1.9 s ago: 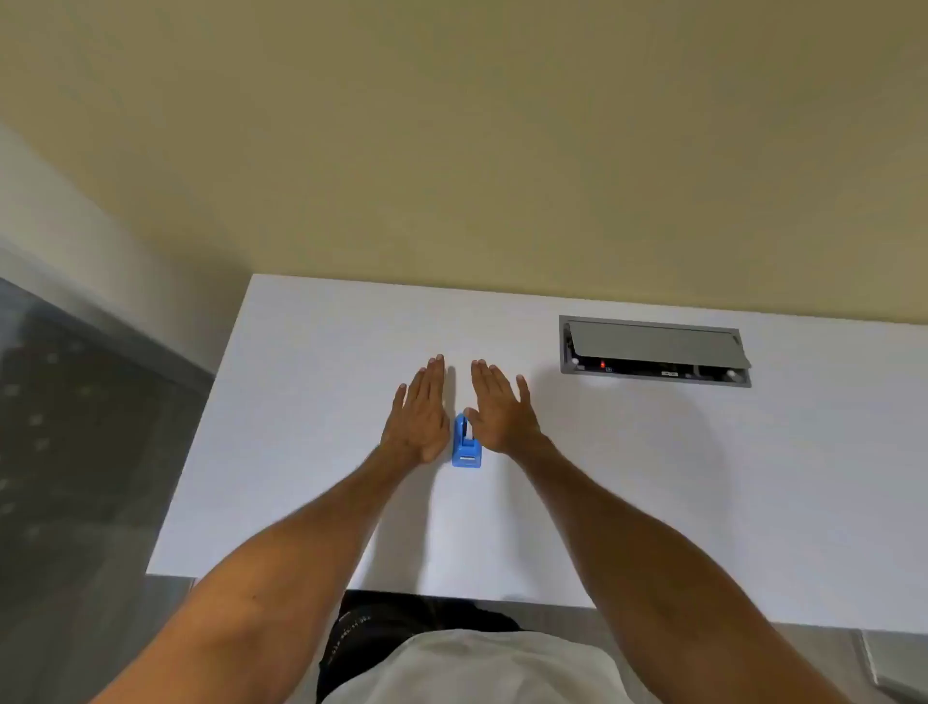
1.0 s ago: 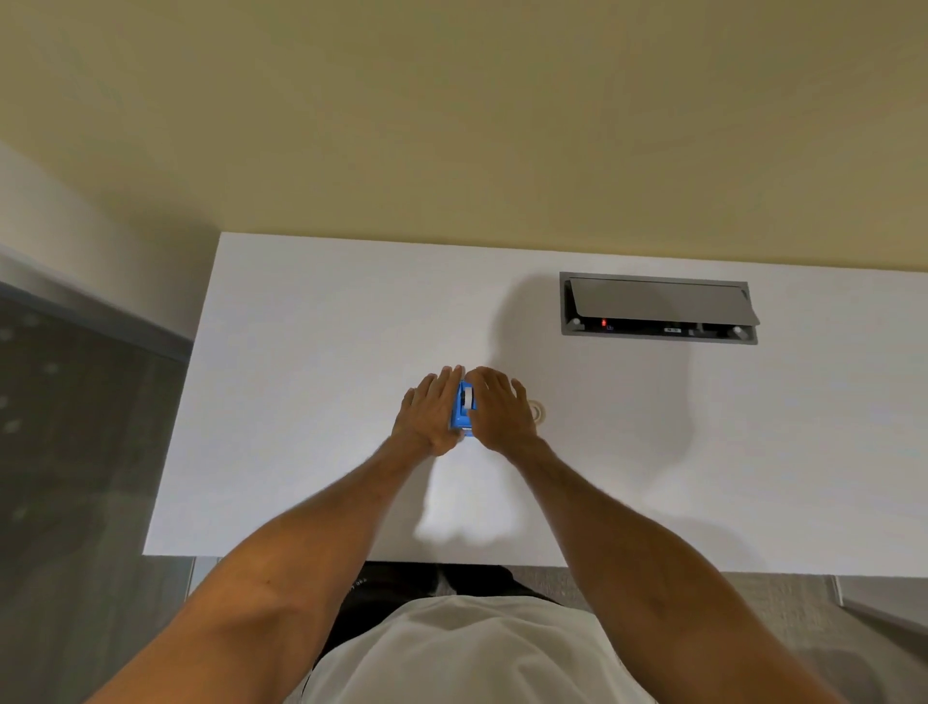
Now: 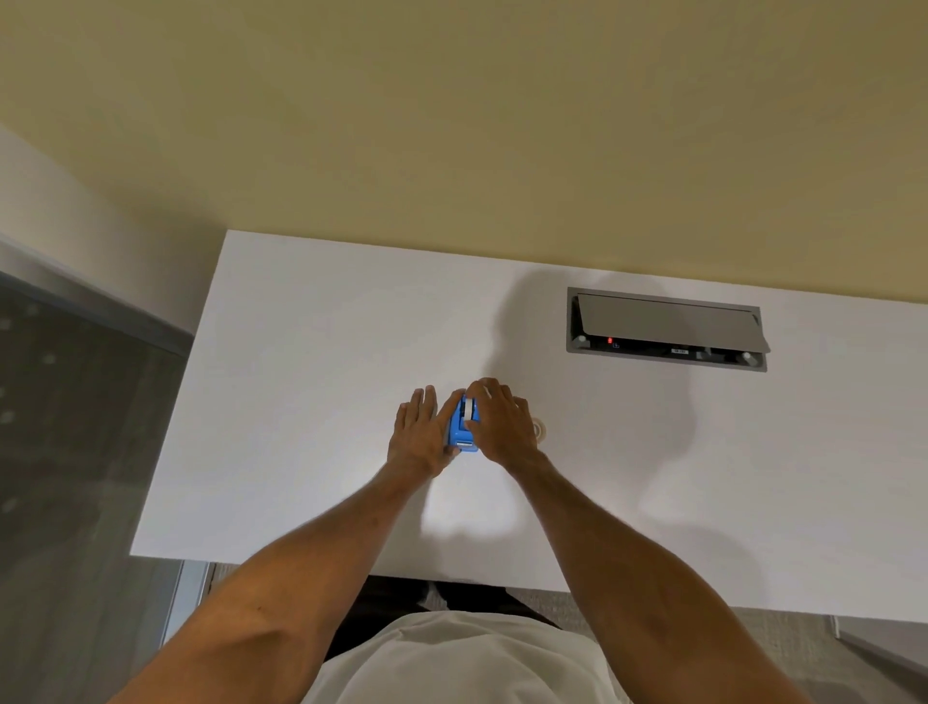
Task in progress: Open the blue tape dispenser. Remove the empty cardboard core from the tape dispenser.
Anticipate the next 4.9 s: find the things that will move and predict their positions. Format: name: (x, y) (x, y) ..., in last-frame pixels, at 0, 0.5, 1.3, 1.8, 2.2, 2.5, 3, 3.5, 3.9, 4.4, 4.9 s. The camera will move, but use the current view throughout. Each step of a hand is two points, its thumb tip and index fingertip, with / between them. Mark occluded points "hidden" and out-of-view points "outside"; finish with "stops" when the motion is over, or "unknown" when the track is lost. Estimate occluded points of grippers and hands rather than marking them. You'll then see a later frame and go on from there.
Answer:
empty white tape core: (468, 409) (470, 409) (474, 411) (457, 394) (448, 402) (455, 406) (452, 408) (446, 411) (446, 411) (409, 406) (398, 408)
small black spindle hub: hidden hidden (467, 411) (454, 394) (446, 402) (453, 406) (450, 408) (451, 405) (451, 402) stops
left hand: (460, 446)/(453, 388) (460, 447)/(454, 388) (456, 456)/(453, 387) (436, 395)/(454, 398) (440, 397)/(464, 404) (446, 400)/(465, 405) (447, 404)/(467, 409) (440, 390)/(473, 413) (452, 396)/(470, 418) (419, 409)/(405, 394) (393, 417)/(395, 397)
right hand: (466, 416)/(474, 387) (467, 414)/(472, 389) (476, 416)/(477, 393) (465, 408)/(466, 378) (456, 417)/(458, 389) (462, 419)/(461, 395) (458, 422)/(457, 393) (461, 420)/(455, 403) (463, 416)/(453, 396) (458, 406)/(457, 395) (461, 404)/(461, 396)

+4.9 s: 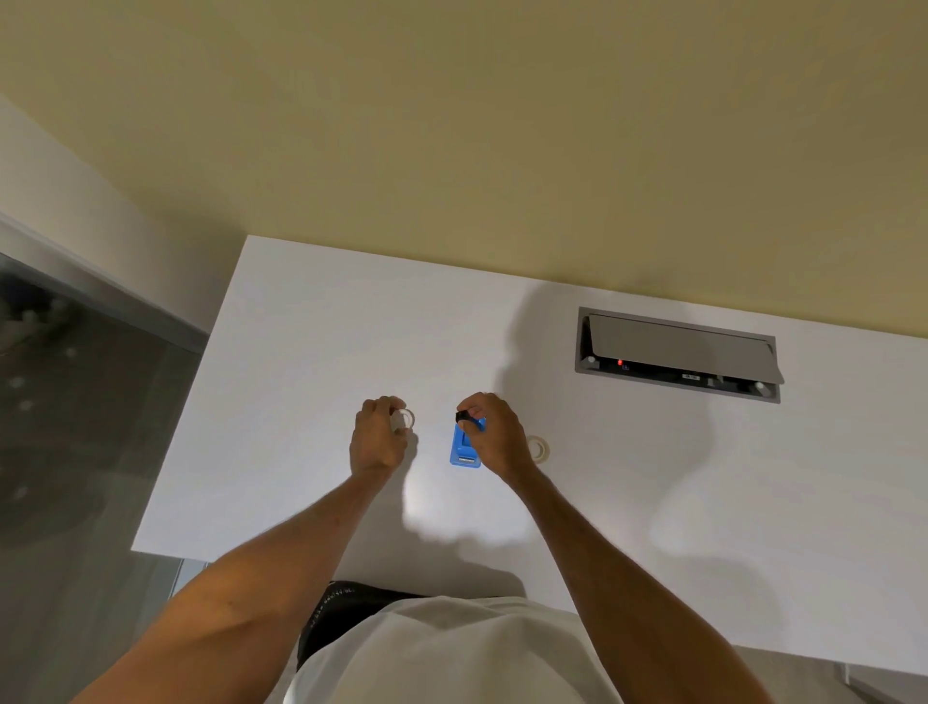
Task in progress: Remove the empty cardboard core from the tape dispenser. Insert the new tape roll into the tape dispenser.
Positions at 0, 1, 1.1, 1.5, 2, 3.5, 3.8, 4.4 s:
clear tape roll: (536, 449) (536, 449) (536, 449) (536, 449) hidden (490, 416) (479, 415) (470, 415)
left hand: (398, 429)/(401, 409) (429, 420)/(421, 387) (444, 420)/(448, 394) (466, 431)/(466, 417) (460, 419)/(465, 415) (461, 416)/(463, 415) (452, 414)/(459, 409) (450, 419)/(454, 412)
right hand: (466, 420)/(467, 412) (475, 426)/(472, 415) (477, 425)/(472, 413) (478, 430)/(482, 415) (537, 425)/(523, 409) (489, 438)/(501, 431) (482, 439)/(490, 424) (469, 436)/(475, 408)

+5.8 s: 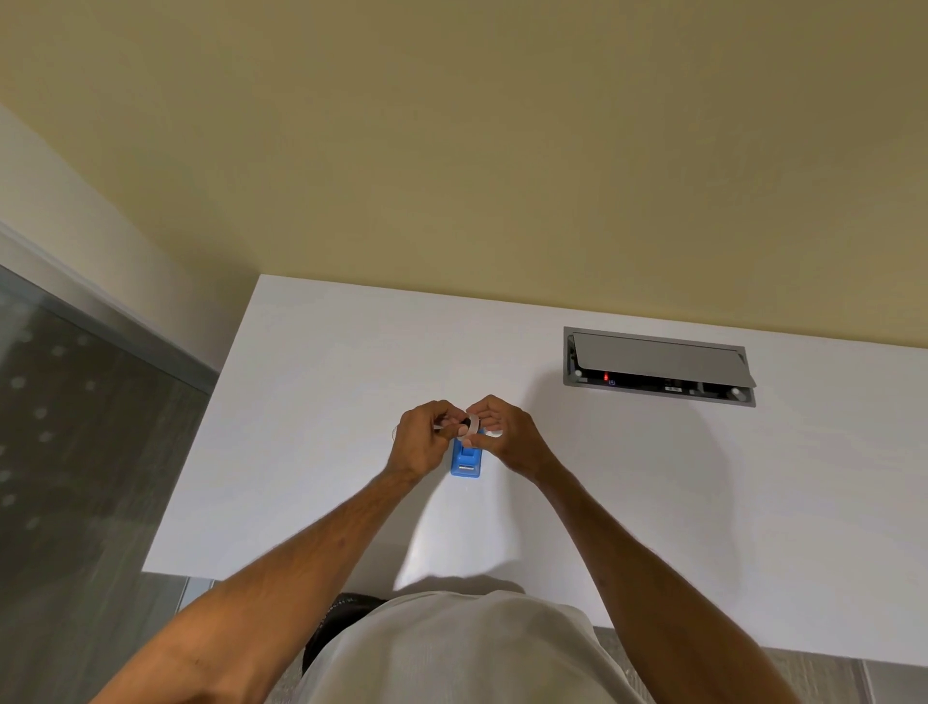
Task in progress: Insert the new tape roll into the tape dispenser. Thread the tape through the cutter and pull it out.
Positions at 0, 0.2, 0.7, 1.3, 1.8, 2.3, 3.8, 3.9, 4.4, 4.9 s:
left hand: (456, 427)/(459, 424) (452, 427)/(456, 425) (448, 418)/(450, 410) (467, 468)/(459, 425) (462, 467)/(464, 427) (458, 467)/(462, 425) (462, 460)/(459, 416) (465, 456)/(462, 415) (464, 442)/(470, 422) (463, 440)/(465, 423)
right hand: (472, 438)/(478, 421) (471, 438)/(478, 420) (466, 434)/(474, 414) (471, 435)/(478, 418) (469, 436)/(475, 418) (469, 436)/(474, 419) (465, 439)/(479, 415) (465, 438)/(479, 414) (471, 432)/(476, 413) (471, 414)/(477, 418)

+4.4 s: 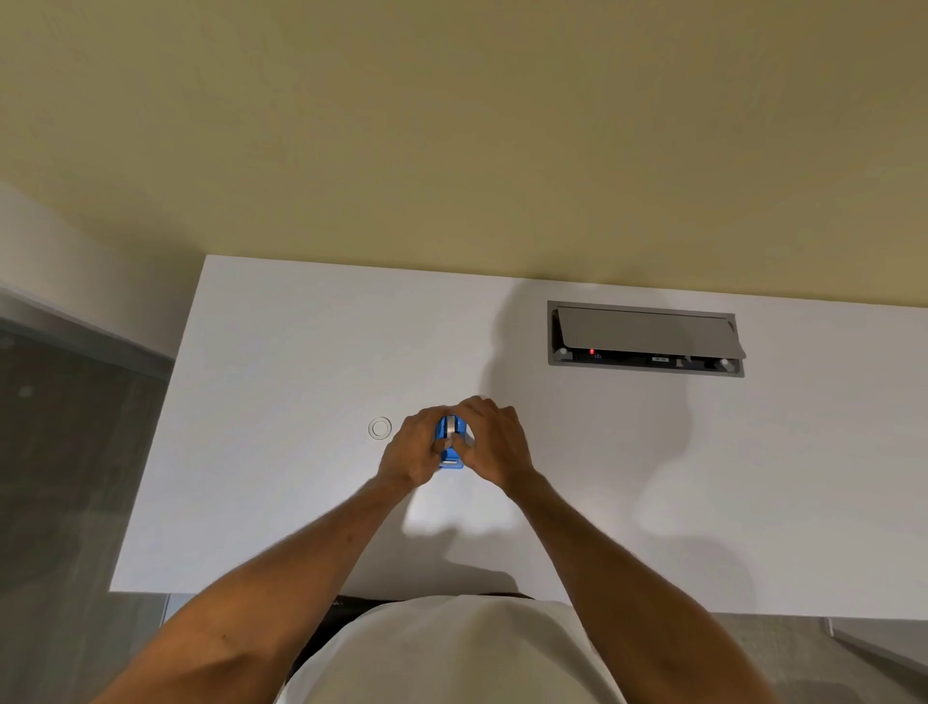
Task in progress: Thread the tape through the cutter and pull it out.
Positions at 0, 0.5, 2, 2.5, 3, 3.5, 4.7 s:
right hand: (452, 430)/(456, 407) (452, 410)/(459, 412) (454, 404)/(458, 407) (454, 406)/(460, 405) (452, 412)/(466, 411) (451, 408)/(459, 402) (451, 402)/(460, 405)

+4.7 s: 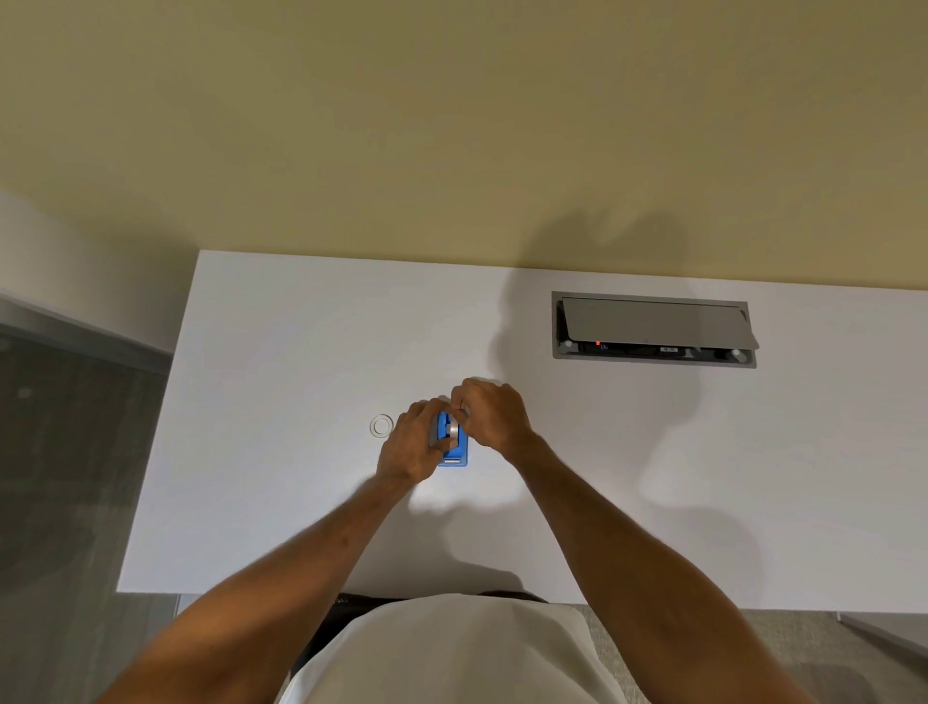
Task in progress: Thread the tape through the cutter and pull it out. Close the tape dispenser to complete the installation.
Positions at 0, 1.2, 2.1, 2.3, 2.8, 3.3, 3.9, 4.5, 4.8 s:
left hand: (454, 439)/(445, 408) (453, 435)/(444, 407) (452, 440)/(443, 411) (455, 436)/(444, 405) (454, 438)/(445, 406) (453, 440)/(446, 406) (441, 451)/(450, 420) (427, 455)/(445, 422) (434, 457)/(444, 427)
right hand: (452, 401)/(462, 402) (451, 403)/(459, 408) (443, 423)/(456, 408) (449, 412)/(460, 408) (451, 415)/(458, 406) (452, 416)/(458, 407) (479, 420)/(477, 422) (446, 452)/(451, 452) (443, 440)/(450, 446)

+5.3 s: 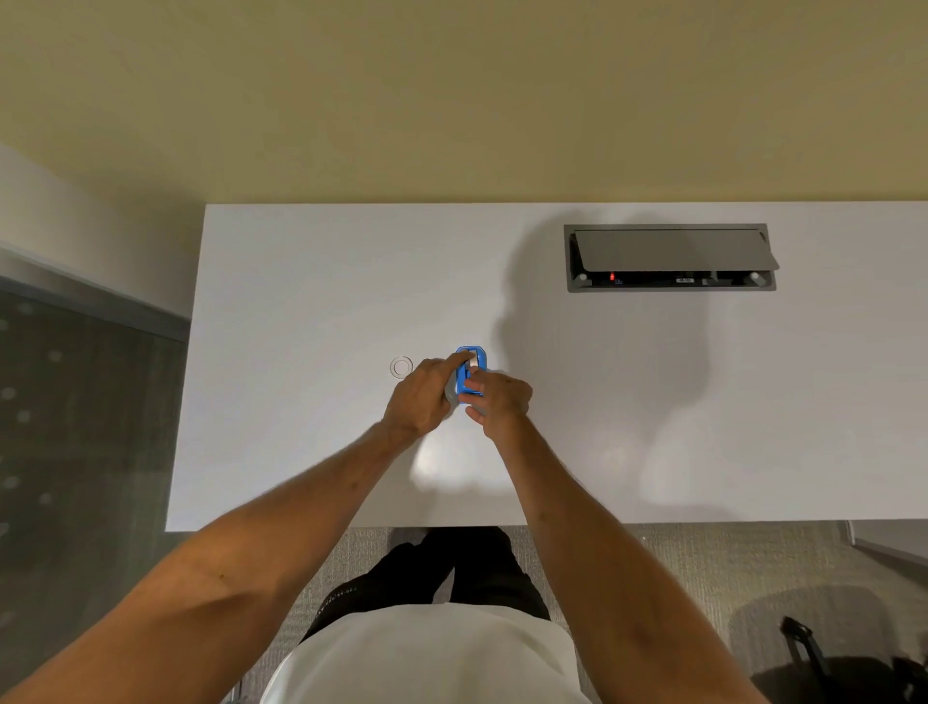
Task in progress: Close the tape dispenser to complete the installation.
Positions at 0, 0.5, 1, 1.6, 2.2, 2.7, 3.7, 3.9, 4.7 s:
left hand: (459, 382)/(466, 356) (453, 387)/(465, 356) (451, 386)/(462, 355) (458, 385)/(465, 355) (469, 395)/(458, 347) (471, 394)/(458, 347) (450, 414)/(457, 347) (447, 417)/(456, 348) (439, 397)/(447, 344)
right hand: (468, 372)/(473, 382) (471, 376)/(473, 381) (465, 372)/(474, 383) (470, 377)/(473, 378) (470, 377)/(478, 384) (471, 407)/(476, 410) (475, 403)/(479, 409) (476, 401)/(476, 411) (510, 411)/(506, 389)

